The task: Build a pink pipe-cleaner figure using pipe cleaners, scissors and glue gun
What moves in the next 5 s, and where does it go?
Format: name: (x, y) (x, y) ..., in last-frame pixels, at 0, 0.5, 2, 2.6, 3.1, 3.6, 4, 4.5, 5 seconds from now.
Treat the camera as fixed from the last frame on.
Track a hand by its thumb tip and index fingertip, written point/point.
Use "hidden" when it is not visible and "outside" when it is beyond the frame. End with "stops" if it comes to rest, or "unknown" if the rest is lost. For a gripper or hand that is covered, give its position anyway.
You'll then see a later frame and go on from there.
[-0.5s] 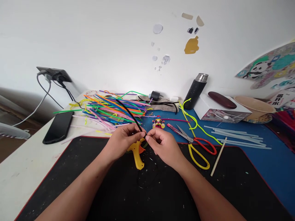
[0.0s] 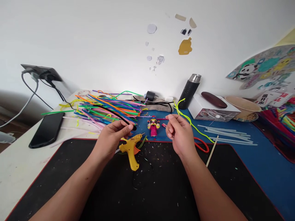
black pipe cleaner: (118, 114) (119, 115) (123, 121) (128, 122) (123, 116) (125, 125) (124, 120) (133, 117) (122, 114)
left hand: (135, 125)/(129, 131) (135, 126)/(130, 131) (141, 131)/(138, 134) (139, 135)/(139, 140) (142, 132)/(136, 136) (142, 131)/(139, 137) (141, 133)/(137, 138) (140, 136)/(138, 139) (141, 130)/(137, 135)
right hand: (168, 114)/(167, 120) (165, 115)/(164, 121) (143, 133)/(144, 136) (143, 139)/(143, 143) (142, 135)/(142, 135) (143, 132)/(145, 134) (143, 135)/(143, 139) (143, 138)/(143, 140) (141, 135)/(142, 136)

